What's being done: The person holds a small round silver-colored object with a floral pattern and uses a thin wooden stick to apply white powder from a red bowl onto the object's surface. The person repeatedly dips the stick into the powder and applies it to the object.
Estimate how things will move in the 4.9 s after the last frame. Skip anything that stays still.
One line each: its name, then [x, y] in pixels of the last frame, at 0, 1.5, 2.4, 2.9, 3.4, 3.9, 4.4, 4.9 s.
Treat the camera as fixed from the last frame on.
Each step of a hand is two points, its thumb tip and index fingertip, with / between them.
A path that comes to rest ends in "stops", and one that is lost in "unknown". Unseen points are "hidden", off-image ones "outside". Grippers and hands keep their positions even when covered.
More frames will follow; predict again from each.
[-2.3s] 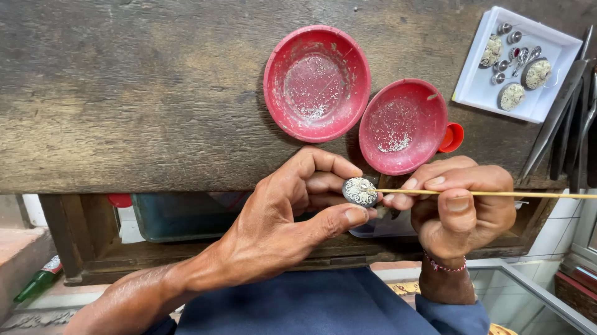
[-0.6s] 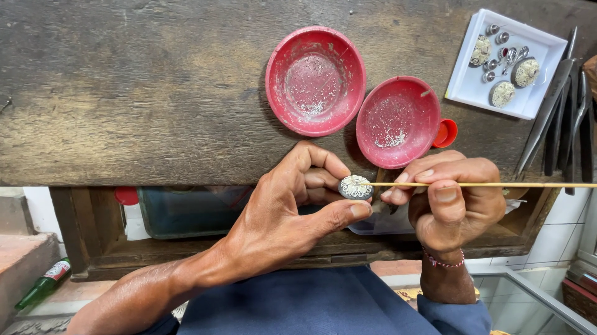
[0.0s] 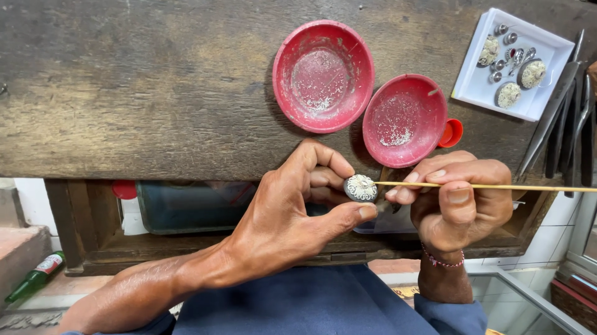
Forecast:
round silver floral ornament: [361, 188] [362, 187] [363, 180] [363, 183] [364, 180] [367, 177] stops
thin wooden stick: [485, 186] [491, 187] [497, 188] [563, 192] [564, 187] [562, 185] [562, 178] [506, 195]
left hand: [371, 214]/[344, 176] [369, 210]/[348, 180] [357, 197]/[373, 161] [362, 210]/[367, 163] [363, 207]/[358, 168] [364, 203]/[365, 162] [365, 203]/[368, 162] [370, 200]/[369, 164]
right hand: [460, 180]/[443, 177] [460, 182]/[443, 179] [476, 181]/[457, 177] [533, 168]/[523, 164] [519, 148]/[510, 149] [514, 147]/[506, 146] [532, 153]/[521, 152] [487, 188]/[473, 184]

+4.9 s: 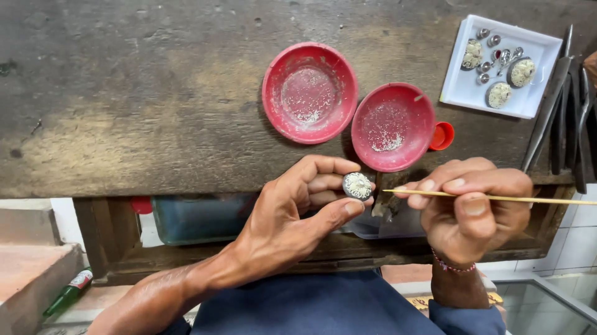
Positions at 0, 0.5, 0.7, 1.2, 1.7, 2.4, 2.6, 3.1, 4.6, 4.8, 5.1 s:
thin wooden stick: [490, 197] [477, 206] [475, 205] [470, 201] [472, 196] [477, 180] [479, 177] [478, 175] [467, 180] [498, 189] [480, 181]
left hand: [356, 208]/[355, 173] [354, 209]/[346, 175] [354, 211]/[345, 176] [354, 210]/[346, 176] [352, 211]/[348, 177] [349, 211]/[361, 178] [348, 211]/[363, 179] [347, 212]/[366, 180] [356, 208]/[367, 175] [358, 209]/[364, 174] [358, 209]/[360, 174]
right hand: [470, 191]/[458, 188] [437, 195]/[427, 190] [436, 193]/[426, 188] [431, 193]/[422, 186] [437, 190]/[427, 183] [444, 179]/[431, 179] [445, 177]/[429, 178] [447, 179]/[430, 178] [456, 178]/[468, 156] [492, 195]/[475, 144] [461, 174]/[457, 147]

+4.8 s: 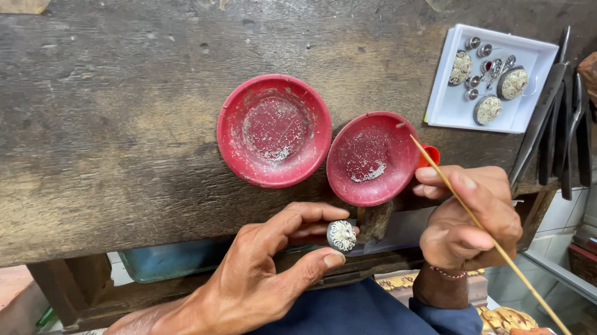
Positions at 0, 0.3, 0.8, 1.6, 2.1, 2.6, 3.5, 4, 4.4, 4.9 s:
thin wooden stick: [489, 236] [470, 227] [491, 225] [428, 217] [440, 227] [482, 225] [484, 222] [480, 222] stops
left hand: [340, 258]/[345, 215] [340, 258]/[341, 214] [341, 254]/[336, 209] [337, 252]/[333, 208] [334, 253]/[333, 210] [335, 254]/[334, 211] stops
right hand: [483, 245]/[465, 179] [450, 218]/[445, 184] [491, 243]/[478, 184] [409, 215]/[403, 184] [419, 222]/[416, 186] [455, 203]/[455, 190] [456, 206]/[452, 195] [448, 206]/[446, 196] [447, 205]/[443, 195] [444, 207]/[438, 196]

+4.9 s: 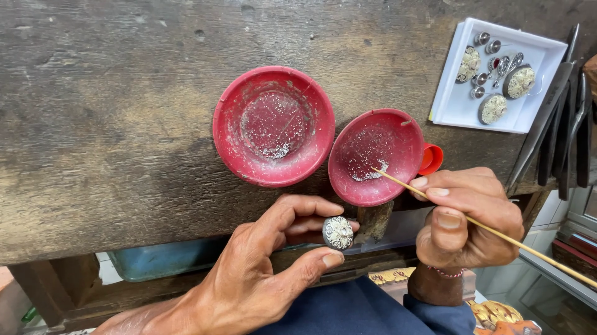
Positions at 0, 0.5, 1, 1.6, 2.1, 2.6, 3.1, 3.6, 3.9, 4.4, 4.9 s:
thin wooden stick: [484, 226] [487, 230] [482, 234] [480, 234] [478, 234] [480, 233] [482, 233] [481, 235] stops
right hand: [448, 208]/[442, 196] [450, 211]/[447, 200] [441, 215]/[440, 201] [439, 214]/[438, 200] [436, 214]/[433, 199] [441, 214]/[442, 201] [446, 212]/[444, 201] [439, 213]/[438, 200] stops

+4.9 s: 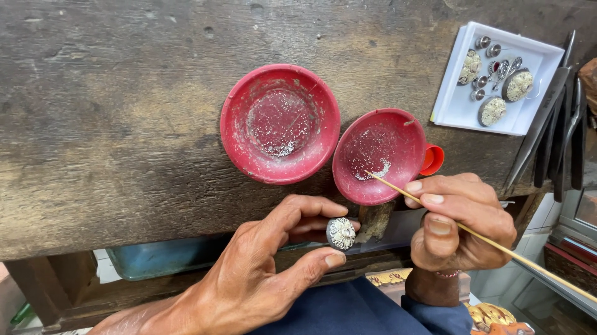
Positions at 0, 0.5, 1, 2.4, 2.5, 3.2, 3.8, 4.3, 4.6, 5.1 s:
thin wooden stick: [481, 236] [489, 229] [485, 227] [496, 217] stops
right hand: [438, 213]/[436, 201] [451, 205]/[447, 194] [447, 203]/[445, 192] [467, 198]/[459, 189] [466, 198]/[459, 190] [467, 199]/[460, 191] [468, 200]/[466, 190] [471, 197]/[465, 190] [468, 196]/[460, 186] [472, 196]/[468, 187]

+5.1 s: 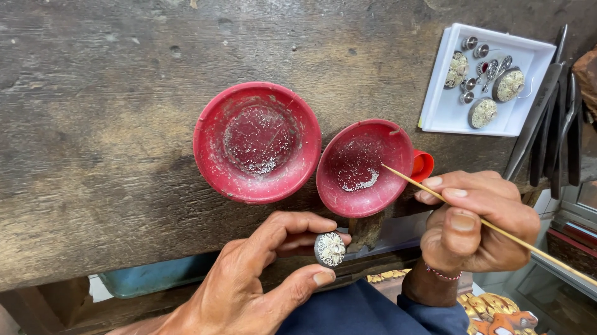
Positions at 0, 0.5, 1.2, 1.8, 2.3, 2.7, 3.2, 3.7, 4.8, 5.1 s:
round silver floral ornament: [329, 249] [330, 249] [328, 251] [330, 251] [323, 245] [315, 247] stops
thin wooden stick: [490, 225] [490, 226] [489, 227] [489, 227] [500, 234] [473, 247] [465, 262] [463, 257] [459, 255] [460, 253]
left hand: [329, 275]/[332, 225] [328, 275]/[333, 225] [326, 278]/[330, 230] [325, 276]/[332, 229] [322, 273]/[325, 224] [318, 275]/[316, 227] stops
right hand: [463, 206]/[460, 195] [463, 207]/[453, 196] [460, 206]/[455, 195] [456, 207]/[453, 194] [474, 218]/[461, 205] [460, 242]/[445, 231] [428, 250]/[419, 240] [423, 246]/[411, 235] stops

